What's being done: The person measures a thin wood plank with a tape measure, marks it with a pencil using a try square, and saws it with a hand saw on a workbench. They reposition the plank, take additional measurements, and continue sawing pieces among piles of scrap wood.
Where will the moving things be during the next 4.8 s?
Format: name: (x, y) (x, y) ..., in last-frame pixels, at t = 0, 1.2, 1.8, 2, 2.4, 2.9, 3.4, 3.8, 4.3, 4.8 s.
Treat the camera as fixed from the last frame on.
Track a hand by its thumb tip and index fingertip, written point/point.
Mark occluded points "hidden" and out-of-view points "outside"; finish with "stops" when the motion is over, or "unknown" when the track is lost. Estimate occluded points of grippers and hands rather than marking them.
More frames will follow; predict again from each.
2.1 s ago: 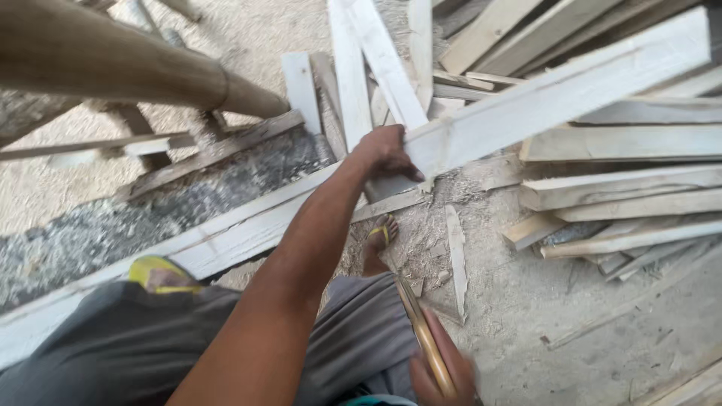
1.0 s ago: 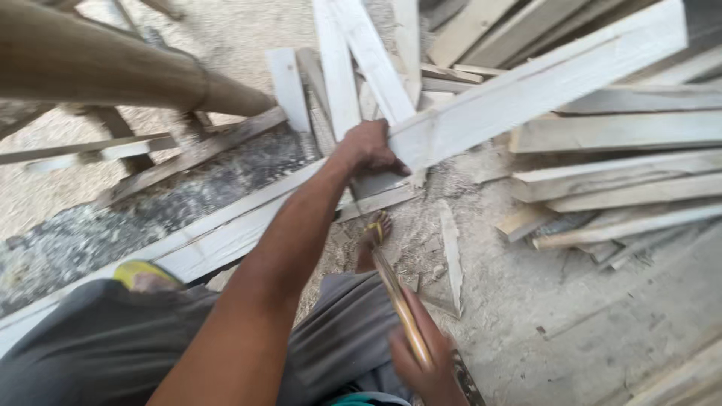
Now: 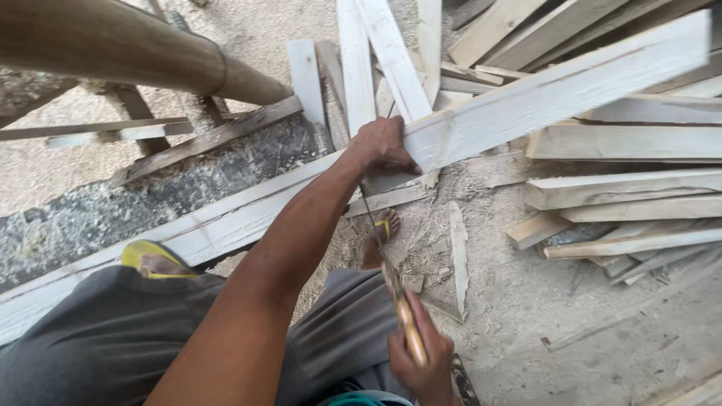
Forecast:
hand saw with wooden handle: (379, 246) (490, 232) (464, 231) (383, 226) (116, 224) outside outside stops
short pale wood board: (547, 99) (397, 73) (347, 12) stops
teal and black tape measure: hidden hidden hidden hidden hidden outside outside outside outside (105, 261)
orange pencil: hidden hidden hidden hidden hidden outside outside outside outside (285, 183)
left hand: (416, 167)/(394, 132) (418, 128)/(382, 137) (390, 163)/(379, 163) (376, 207)/(381, 217) (193, 234)/(196, 226) outside outside outside (40, 239)/(57, 215) (175, 242)/(153, 238)
right hand: (395, 313)/(408, 273) (488, 301)/(504, 278) (481, 283)/(489, 250) (462, 314)/(457, 278) (259, 269)/(197, 249) (17, 131)/(25, 102) outside outside (74, 219)/(98, 211) (298, 189)/(307, 176)

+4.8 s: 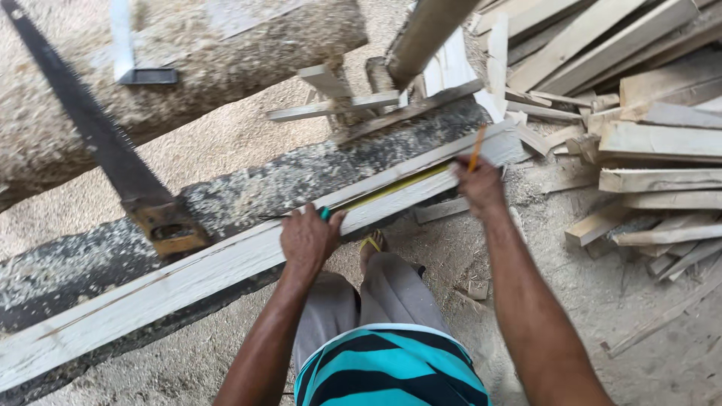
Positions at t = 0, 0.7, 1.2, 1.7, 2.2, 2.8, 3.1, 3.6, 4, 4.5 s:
teal and black tape measure: (322, 215) (336, 215) (252, 246) (203, 261) (184, 268) (187, 266) (188, 267) (187, 269) (197, 266) (191, 198)
orange pencil: (477, 148) (530, 130) (413, 203) (281, 260) (248, 277) (235, 282) (237, 281) (242, 279) (248, 233) (256, 172)
left hand: (346, 214)/(313, 216) (346, 219)/(318, 221) (279, 242)/(247, 242) (249, 250)/(214, 252) (232, 256)/(196, 258) (238, 253)/(201, 255) (238, 254)/(202, 258) (240, 256)/(204, 260) (248, 247)/(227, 246) (232, 194)/(223, 199)
right hand: (453, 167)/(454, 159) (505, 133)/(511, 129) (401, 197)/(397, 195) (278, 243)/(280, 238) (251, 259)/(254, 253) (244, 262)/(246, 258) (244, 261)/(247, 256) (249, 259)/(253, 256) (290, 259)/(283, 261) (265, 160)/(260, 160)

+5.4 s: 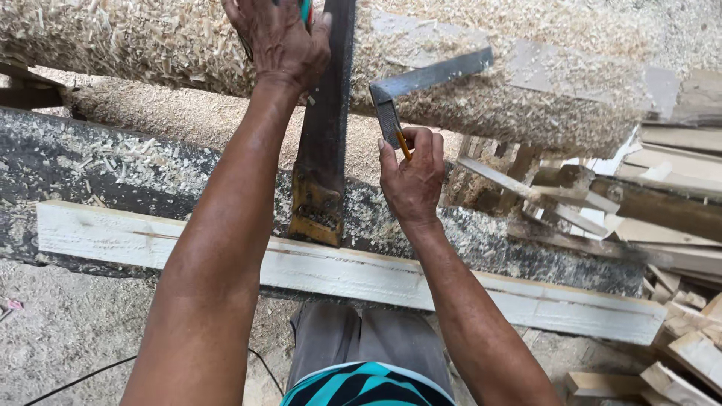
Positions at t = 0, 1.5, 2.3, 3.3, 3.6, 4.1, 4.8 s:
orange pencil: (403, 144) (377, 281) (358, 302) (360, 324) (375, 234) (431, 87) (466, 61)
metal try square: (412, 83) (337, 284) (333, 284) (333, 288) (359, 195) (441, 41) (423, 80)
left hand: (327, 12)/outside (342, 256)/(331, 227) (342, 251)/(328, 223) (342, 250)/(331, 226) (360, 183)/(340, 158) (320, 134)/(294, 98) (316, 88)/(298, 68)
right hand: (382, 141)/(403, 135) (366, 294)/(387, 253) (356, 283)/(360, 260) (358, 307)/(362, 292) (365, 225)/(384, 217) (441, 95)/(455, 93) (418, 111)/(422, 131)

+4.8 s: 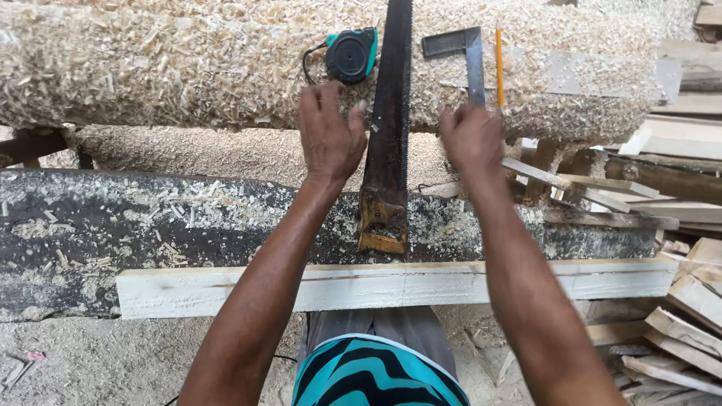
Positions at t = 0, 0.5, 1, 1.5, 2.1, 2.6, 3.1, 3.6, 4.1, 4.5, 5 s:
hand saw with wooden handle: (390, 126) (388, 125) (519, 209) (569, 256) (565, 249) (650, 322) (703, 351) outside outside (692, 253) (694, 249)
long pale wood plank: (400, 284) (400, 284) (400, 284) (423, 279) (470, 340) (577, 394) (682, 370) outside outside (714, 290) outside
left hand: (357, 109)/(340, 93) (337, 189)/(335, 193) (458, 254)/(427, 250) (443, 263)/(418, 243) (487, 283)/(449, 276) (549, 333)/(497, 329) (529, 361)/(521, 348) (576, 338)/(603, 315) (588, 286)/(619, 242) (582, 253)/(615, 214) (577, 244)/(613, 208)
right hand: (448, 118)/(451, 135) (376, 233)/(386, 230) (514, 292)/(515, 291) (587, 348)/(585, 343) (604, 355)/(604, 350) outside outside outside outside (711, 341)/(695, 340) outside

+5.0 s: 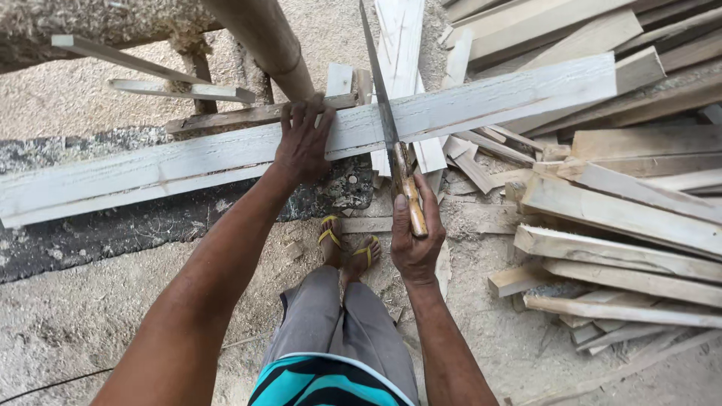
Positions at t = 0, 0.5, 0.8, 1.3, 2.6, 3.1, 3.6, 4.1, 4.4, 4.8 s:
hand saw with wooden handle: (387, 118) (376, 119) (376, 122) (382, 146) (386, 166) (389, 188) (385, 177) (387, 183) (383, 170) (365, 88)
long pale wood plank: (316, 138) (314, 141) (327, 155) stops
left hand: (327, 161)/(328, 106) (359, 109)/(327, 103) (364, 112)/(329, 108) (369, 118)/(332, 112) (366, 126)/(333, 119) (366, 127)/(332, 116) (365, 130)/(332, 118) (366, 131)/(333, 125) (365, 127)/(332, 113) (365, 129)/(330, 112)
right hand: (402, 199)/(418, 178) (396, 196)/(408, 170) (394, 198)/(405, 174) (406, 233)/(417, 206) (401, 233)/(411, 206) (403, 255)/(416, 224) (400, 246)/(414, 213) (401, 257)/(412, 225) (394, 250)/(410, 222) (377, 173)/(387, 143)

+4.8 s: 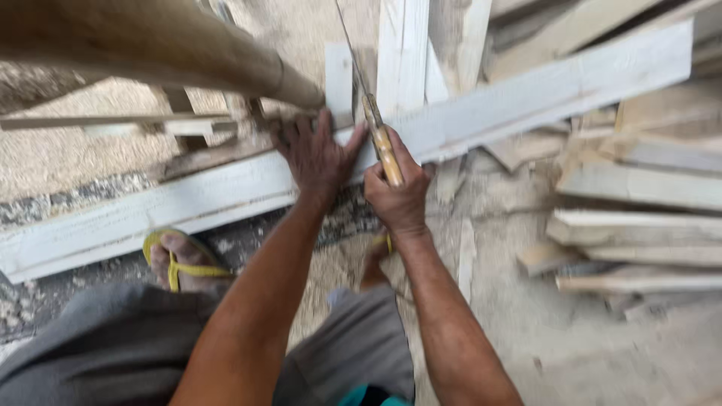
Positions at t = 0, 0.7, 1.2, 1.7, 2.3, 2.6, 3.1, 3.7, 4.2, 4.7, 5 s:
hand saw with wooden handle: (363, 85) (410, 234) (410, 236) (410, 237) (409, 238) (369, 109) (366, 105) (389, 192) (389, 187) (377, 157) (378, 158)
right hand: (387, 184)/(396, 148) (425, 306)/(433, 273) (418, 279)/(428, 248) (425, 296)/(436, 264) (423, 302)/(439, 260) (383, 208)/(393, 175) (382, 206)/(394, 173) (404, 268)/(415, 237) (403, 265)/(416, 230) (394, 254)/(407, 216) (391, 232)/(399, 194)

